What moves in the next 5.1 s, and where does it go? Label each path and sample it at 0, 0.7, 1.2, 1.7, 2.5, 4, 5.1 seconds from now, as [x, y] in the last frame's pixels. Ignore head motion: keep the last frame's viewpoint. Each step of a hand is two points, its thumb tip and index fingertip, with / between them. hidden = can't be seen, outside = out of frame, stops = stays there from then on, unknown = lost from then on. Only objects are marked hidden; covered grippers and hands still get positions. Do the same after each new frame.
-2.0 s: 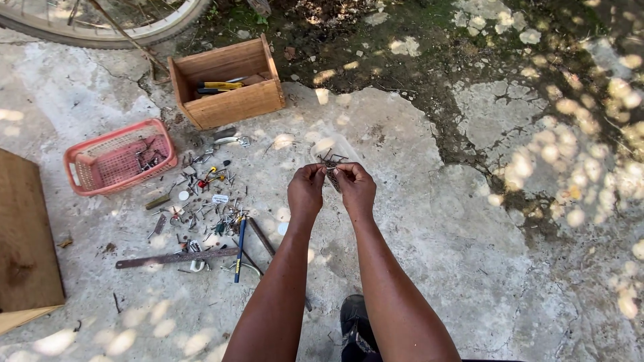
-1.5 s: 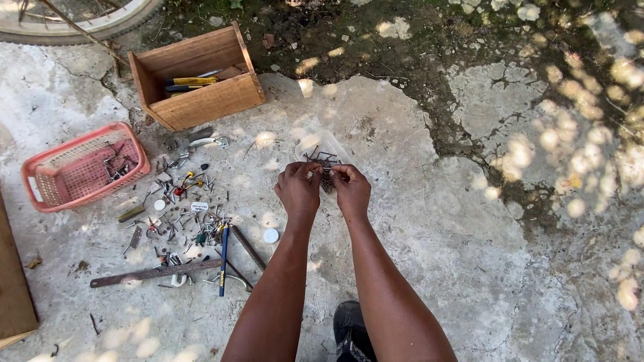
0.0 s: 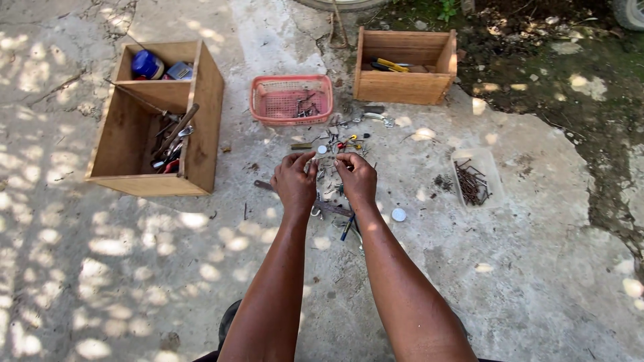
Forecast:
small metal nail: hidden hidden hidden [290, 149] [291, 149] [345, 147] [410, 160]
left hand: [316, 162]/[312, 154] [289, 163]/[286, 156] [290, 158]/[288, 152] [285, 152]/[286, 148] [289, 152]/[287, 146] [339, 151]/[336, 148] [407, 164]/[402, 159]
right hand: [336, 162]/[339, 155] [308, 162]/[310, 158] [306, 155]/[306, 150] [294, 152]/[296, 145] [296, 151]/[299, 146] [351, 149]/[352, 147] [413, 161]/[415, 156]

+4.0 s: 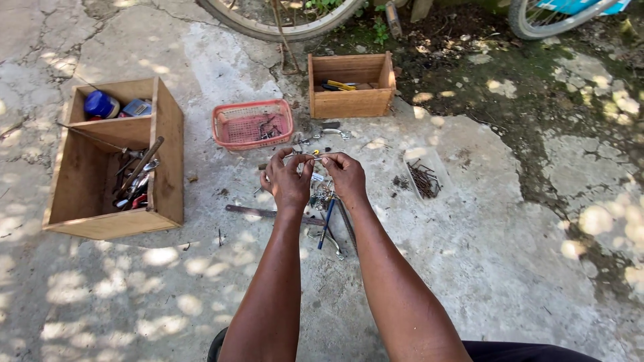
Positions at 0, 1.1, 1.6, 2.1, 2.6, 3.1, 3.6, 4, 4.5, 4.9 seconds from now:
small metal nail: [318, 159] [378, 165] [412, 166] [428, 166] [432, 168] hidden hidden hidden hidden hidden
left hand: [313, 163]/[310, 160] [376, 169]/[370, 165] [408, 172]/[405, 166] [425, 170]/[421, 165] [425, 171]/[421, 164] [402, 166]/[397, 158] [365, 166]/[358, 159] [327, 173]/[320, 165] [282, 182]/[276, 176] [267, 184]/[265, 177]
right hand: [323, 160]/[324, 158] [381, 165]/[381, 162] [414, 164]/[413, 160] [434, 170]/[435, 169] [436, 172]/[440, 169] [410, 162]/[413, 160] [371, 163]/[373, 159] [337, 167]/[340, 163] [306, 174]/[308, 168] [289, 177]/[291, 171]

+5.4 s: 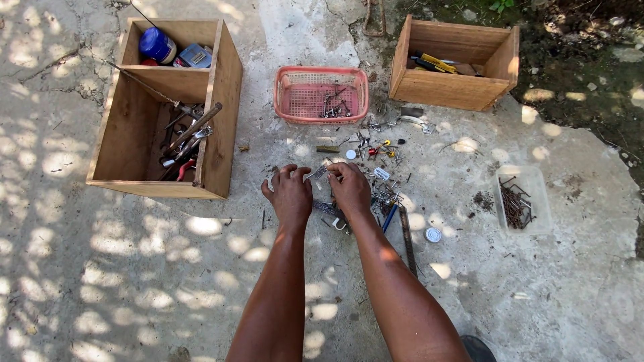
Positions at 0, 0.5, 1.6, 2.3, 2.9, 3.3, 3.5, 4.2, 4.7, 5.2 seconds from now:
small metal nail: hidden [308, 174] [327, 162] [370, 159] [420, 168] [452, 180] [467, 183] [508, 193] [529, 199] [522, 192]
left hand: [308, 183]/[308, 172] [305, 182]/[301, 173] [323, 170]/[319, 164] [364, 165]/[361, 157] [412, 178]/[410, 167] [445, 184]/[443, 177] [460, 187]/[459, 179] [500, 196]/[501, 188] [522, 200]/[517, 193] [513, 198]/[513, 185]
right hand: [328, 176]/[330, 169] [313, 178]/[312, 169] [329, 167]/[333, 158] [376, 163]/[381, 159] [424, 175]/[428, 172] [458, 186]/[460, 184] [471, 188]/[473, 187] [511, 197]/[514, 196] [533, 204]/[535, 204] [530, 199]/[532, 196]

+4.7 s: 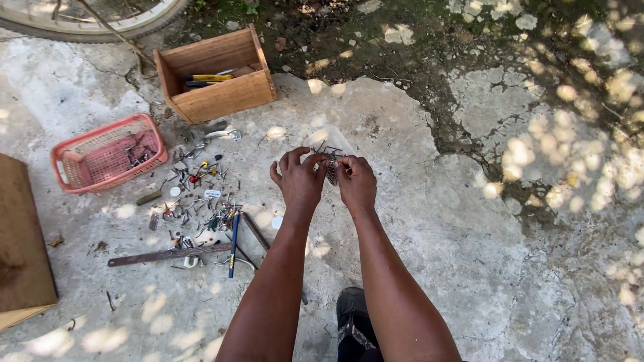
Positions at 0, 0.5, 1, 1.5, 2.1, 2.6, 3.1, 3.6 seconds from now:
left hand: [326, 165]/[322, 161] [321, 166]/[318, 156] [268, 173]/[256, 155] [211, 201]/[185, 181] [166, 237]/[134, 217] [150, 250]/[116, 232] [152, 250]/[117, 231] [151, 244]/[119, 223]
right hand: [337, 163]/[340, 163] [334, 160]/[336, 157] [275, 173]/[279, 161] [224, 197]/[227, 169] [182, 226]/[184, 195] [172, 239]/[177, 205] [176, 240]/[178, 208] [181, 231]/[184, 197]

